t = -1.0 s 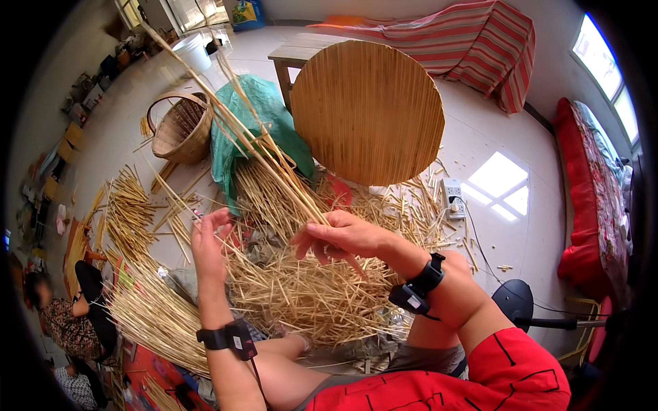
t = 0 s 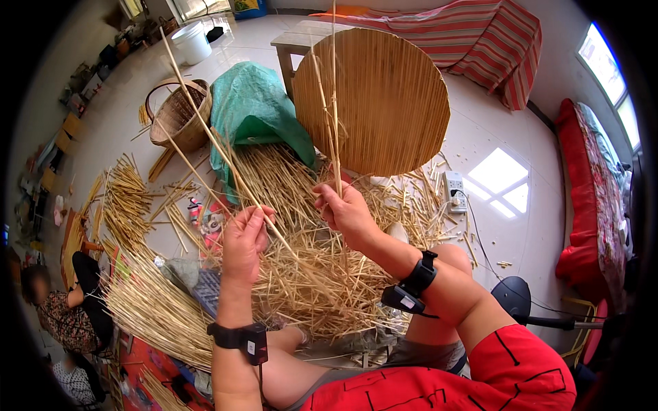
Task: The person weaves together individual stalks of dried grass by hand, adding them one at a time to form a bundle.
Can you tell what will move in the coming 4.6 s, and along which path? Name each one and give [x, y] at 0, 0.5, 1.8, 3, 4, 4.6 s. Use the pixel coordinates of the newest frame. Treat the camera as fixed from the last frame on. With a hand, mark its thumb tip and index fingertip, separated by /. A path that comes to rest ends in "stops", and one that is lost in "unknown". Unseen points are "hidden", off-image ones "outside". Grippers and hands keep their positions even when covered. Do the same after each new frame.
bunch of dried grass stalks with husks: [332, 118] [295, 129] [251, 170] [243, 157] [247, 153] [252, 150]
few pale dried grass stalks: [226, 159] [264, 186] [214, 182] [210, 171] [209, 164] [226, 173]
left hand: [258, 211]/[270, 209] [275, 213]/[282, 215] [239, 204]/[243, 208] [250, 206]/[252, 213] [251, 207]/[253, 215] [249, 207]/[256, 204]
right hand: [319, 189]/[316, 196] [296, 217]/[296, 225] [289, 259]/[291, 259] stops

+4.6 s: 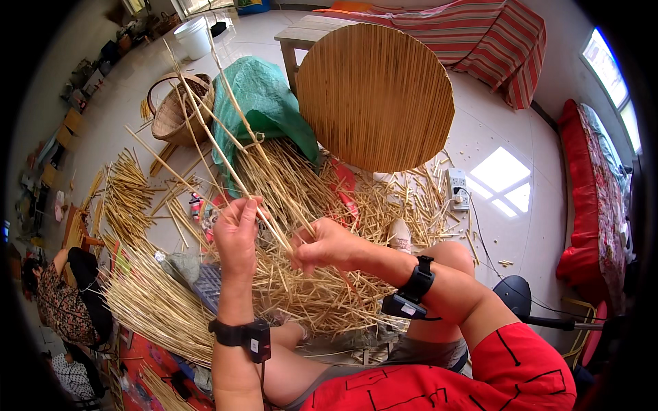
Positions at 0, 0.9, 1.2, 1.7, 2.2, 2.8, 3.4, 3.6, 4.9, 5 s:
bunch of dried grass stalks with husks: [255, 144] [214, 165] [300, 110] [309, 95] [318, 99] [317, 102] [316, 105] [320, 108] [256, 238] [261, 241]
few pale dried grass stalks: [228, 166] [195, 184] [249, 175] [298, 170] [299, 175] [301, 178] [296, 178] [300, 181] [161, 391] [152, 405]
left hand: [251, 201]/[258, 199] [204, 199]/[211, 190] [260, 209]/[263, 205] [305, 224]/[298, 229] [305, 222]/[296, 230] [307, 224]/[296, 233] [306, 223]/[301, 230] [308, 224]/[307, 232] [168, 400]/[159, 382] [153, 409]/[146, 396]
right hand: [294, 255]/[295, 258] [311, 268]/[304, 269] [303, 209]/[301, 209] [307, 207]/[304, 209] [307, 208]/[303, 209] [308, 212]/[304, 214] [306, 213]/[304, 215] [305, 212]/[305, 214] [316, 296]/[325, 305] [317, 297]/[327, 306]

